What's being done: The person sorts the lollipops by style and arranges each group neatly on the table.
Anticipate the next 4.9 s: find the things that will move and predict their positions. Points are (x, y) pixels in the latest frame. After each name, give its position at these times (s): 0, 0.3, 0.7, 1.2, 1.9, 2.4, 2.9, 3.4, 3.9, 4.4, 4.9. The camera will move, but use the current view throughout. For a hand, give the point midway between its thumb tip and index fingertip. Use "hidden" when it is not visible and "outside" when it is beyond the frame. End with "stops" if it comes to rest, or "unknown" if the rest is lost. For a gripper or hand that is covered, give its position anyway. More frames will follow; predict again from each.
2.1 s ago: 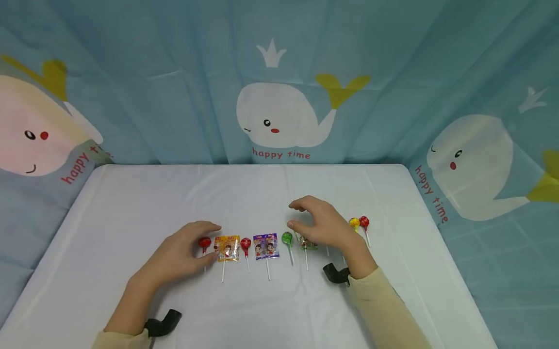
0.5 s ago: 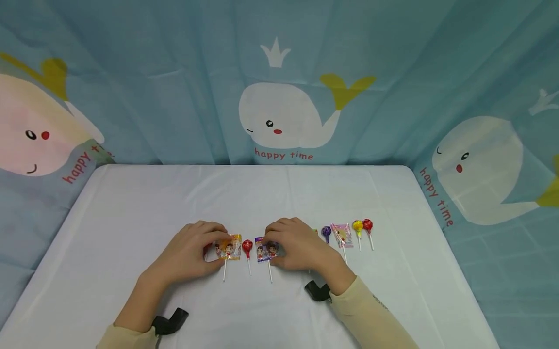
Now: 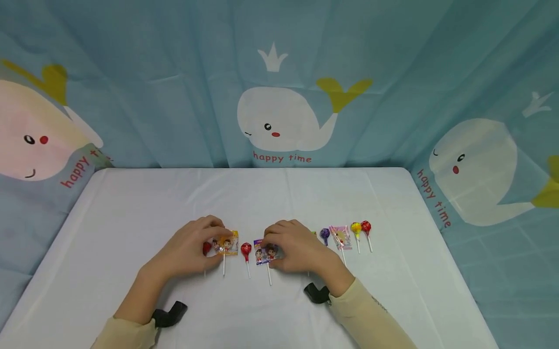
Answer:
flat lollipop in orange wrapper: (225, 244) (219, 237) (214, 220) (216, 214) (217, 214) stops
left hand: (219, 248) (216, 239) (209, 222) (208, 217) (208, 221) (208, 225) (208, 226) (209, 223) (209, 219) (210, 221) (211, 223)

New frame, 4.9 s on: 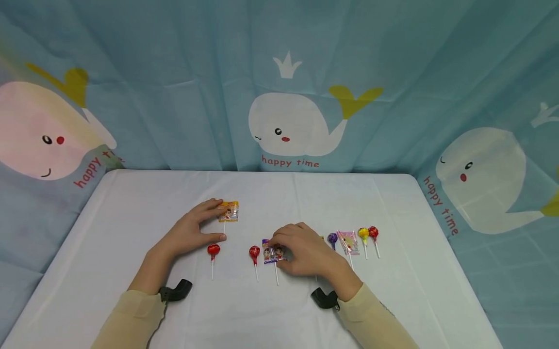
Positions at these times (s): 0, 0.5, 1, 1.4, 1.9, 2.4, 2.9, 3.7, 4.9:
flat lollipop in purple wrapper: (275, 252) (274, 250) (275, 245) (274, 235) (268, 221) (262, 212) (256, 208) (246, 210) (246, 212)
right hand: (267, 257) (267, 255) (268, 251) (268, 241) (261, 228) (257, 217) (251, 213) (240, 213) (239, 217)

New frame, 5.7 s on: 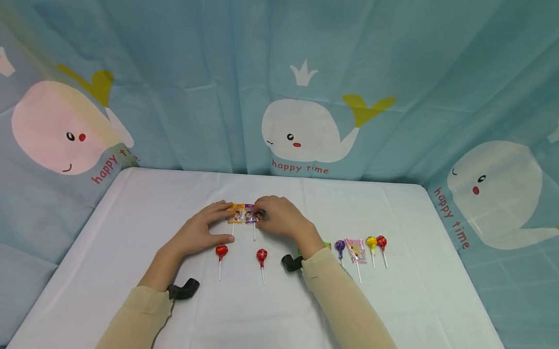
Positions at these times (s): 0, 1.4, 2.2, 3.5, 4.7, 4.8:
right hand: (248, 220) (251, 220) (272, 226) (312, 250) (316, 257) (316, 257)

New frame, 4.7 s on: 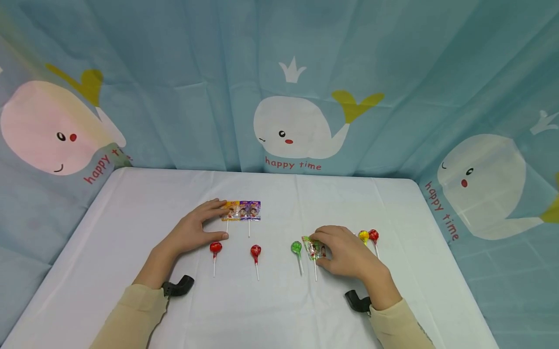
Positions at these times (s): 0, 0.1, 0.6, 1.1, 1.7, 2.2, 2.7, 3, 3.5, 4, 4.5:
flat lollipop in green wrapper: (314, 248) (315, 248) (315, 247) (313, 245) (310, 240) (306, 235) (303, 231) (299, 227) (295, 221) (291, 218) (287, 215)
right hand: (309, 252) (309, 252) (309, 250) (309, 248) (306, 244) (303, 239) (298, 234) (295, 231) (290, 226) (287, 222) (281, 218)

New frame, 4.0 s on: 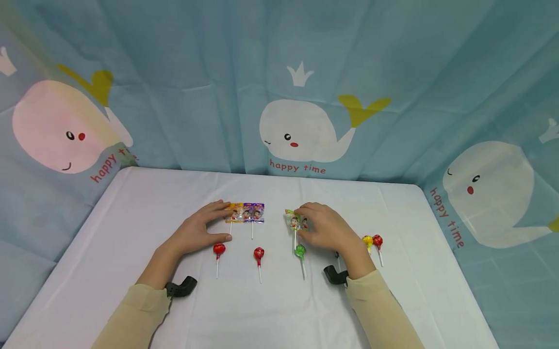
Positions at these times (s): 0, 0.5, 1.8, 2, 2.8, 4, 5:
flat lollipop in green wrapper: (295, 221) (291, 217) (278, 213) (276, 214) (274, 214) stops
right hand: (291, 225) (285, 221) (272, 216) (270, 217) (267, 217) (267, 217) (275, 214)

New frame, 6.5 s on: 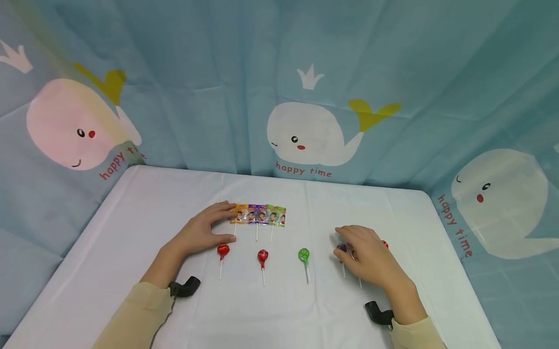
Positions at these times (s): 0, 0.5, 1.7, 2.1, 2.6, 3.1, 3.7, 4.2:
flat lollipop in pink wrapper: hidden (356, 254) (357, 253) (358, 251) (360, 249) (360, 246) (353, 239) (345, 234)
right hand: (331, 244) (347, 253) (350, 257) (351, 257) (353, 254) (352, 250) (347, 243) (337, 237)

